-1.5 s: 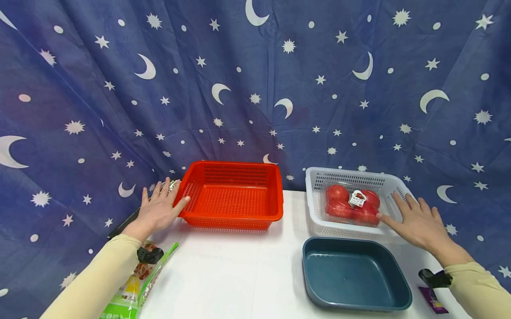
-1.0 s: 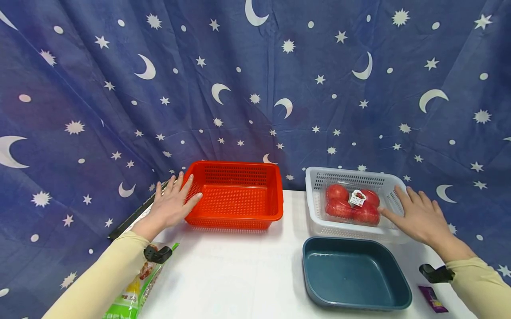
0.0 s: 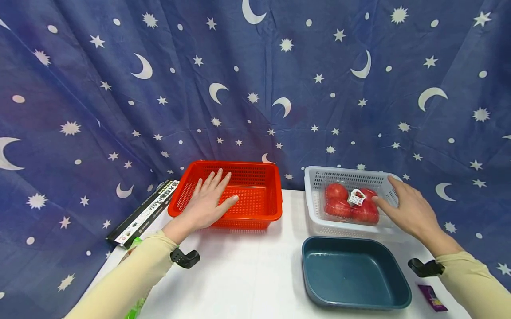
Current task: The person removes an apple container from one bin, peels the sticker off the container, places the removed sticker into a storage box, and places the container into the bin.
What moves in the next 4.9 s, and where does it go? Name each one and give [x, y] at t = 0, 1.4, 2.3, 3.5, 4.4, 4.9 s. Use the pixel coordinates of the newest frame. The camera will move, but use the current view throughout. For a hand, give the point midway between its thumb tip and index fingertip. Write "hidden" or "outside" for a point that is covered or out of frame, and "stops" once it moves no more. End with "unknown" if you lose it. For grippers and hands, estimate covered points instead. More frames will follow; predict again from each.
left hand: [233, 185] [301, 217] [311, 215] [318, 217] stops
right hand: [380, 188] [381, 191] [385, 192] [379, 199] stops

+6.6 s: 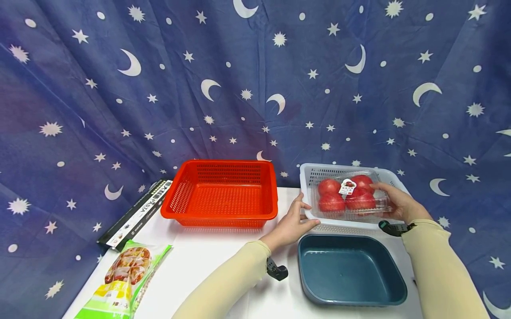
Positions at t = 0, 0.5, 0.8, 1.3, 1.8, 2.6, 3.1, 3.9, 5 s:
clear plastic container of red apples: [347, 194] [351, 190] [352, 187] [354, 183] [355, 181] [342, 182] [328, 190] [308, 205] [280, 228]
white printed sticker: [347, 187] [352, 183] [356, 179] [357, 175] [360, 173] [348, 173] [334, 182] [312, 196] [283, 220]
left hand: [314, 215] [314, 215] [314, 216] [314, 211] [310, 207] [301, 203] [285, 191] [270, 200] [241, 223]
right hand: [372, 188] [378, 184] [381, 183] [383, 178] [387, 177] [376, 175] [362, 182] [339, 191] [312, 216]

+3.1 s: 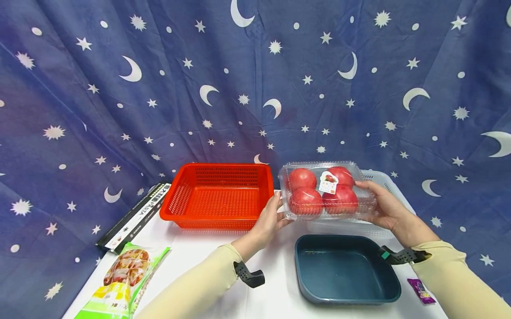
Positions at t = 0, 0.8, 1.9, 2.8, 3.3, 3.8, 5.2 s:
clear plastic container of red apples: [323, 191] [304, 205] [276, 228] [245, 258] [236, 267] stops
white printed sticker: [328, 183] [308, 196] [280, 220] [247, 249] [239, 259] stops
left hand: [282, 192] [267, 200] [239, 223] [205, 251] [200, 258] [200, 256] [199, 265]
right hand: [355, 182] [334, 192] [308, 216] [277, 244] [267, 256] [263, 261] [275, 246]

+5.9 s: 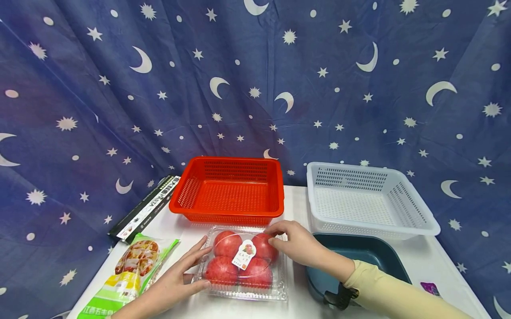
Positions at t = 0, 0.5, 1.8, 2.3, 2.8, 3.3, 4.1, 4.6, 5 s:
white printed sticker: [244, 254] [244, 254] [244, 255] [244, 255] [243, 255] [243, 255] [254, 233] [290, 232] [317, 237]
right hand: [267, 237] [252, 242] [247, 243] [247, 243] [246, 243] [245, 241] [260, 220] [292, 220] [315, 225]

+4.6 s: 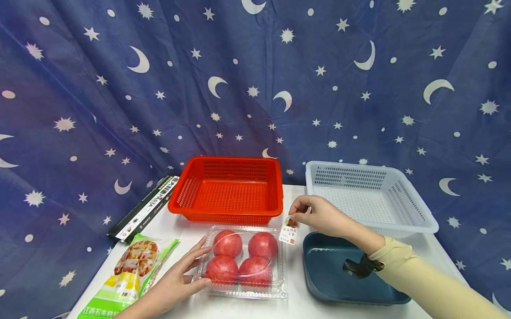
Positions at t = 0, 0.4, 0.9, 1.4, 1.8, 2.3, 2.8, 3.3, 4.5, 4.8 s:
white printed sticker: [289, 230] [316, 235] [332, 250] [334, 265] stops
right hand: [291, 219] [314, 223] [330, 237] [331, 251] [332, 256] [332, 260] [331, 255] [325, 244] [289, 232] [281, 238]

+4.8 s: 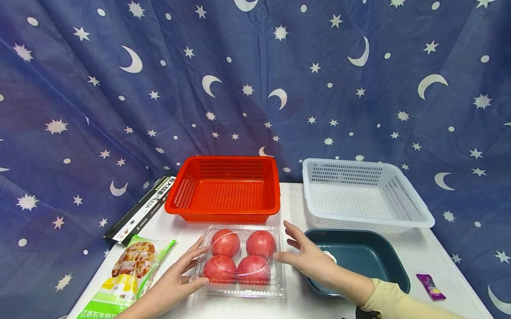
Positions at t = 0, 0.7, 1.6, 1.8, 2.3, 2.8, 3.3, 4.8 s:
clear plastic container of red apples: [239, 260] [239, 260] [239, 259] [238, 259] [237, 258] [237, 259] [239, 261] [258, 227]
left hand: [208, 262] [207, 262] [206, 261] [205, 262] [203, 261] [203, 261] [204, 262] [171, 206]
right hand: [278, 237] [274, 252] [268, 252] [266, 253] [265, 252] [265, 253] [270, 254] [292, 222]

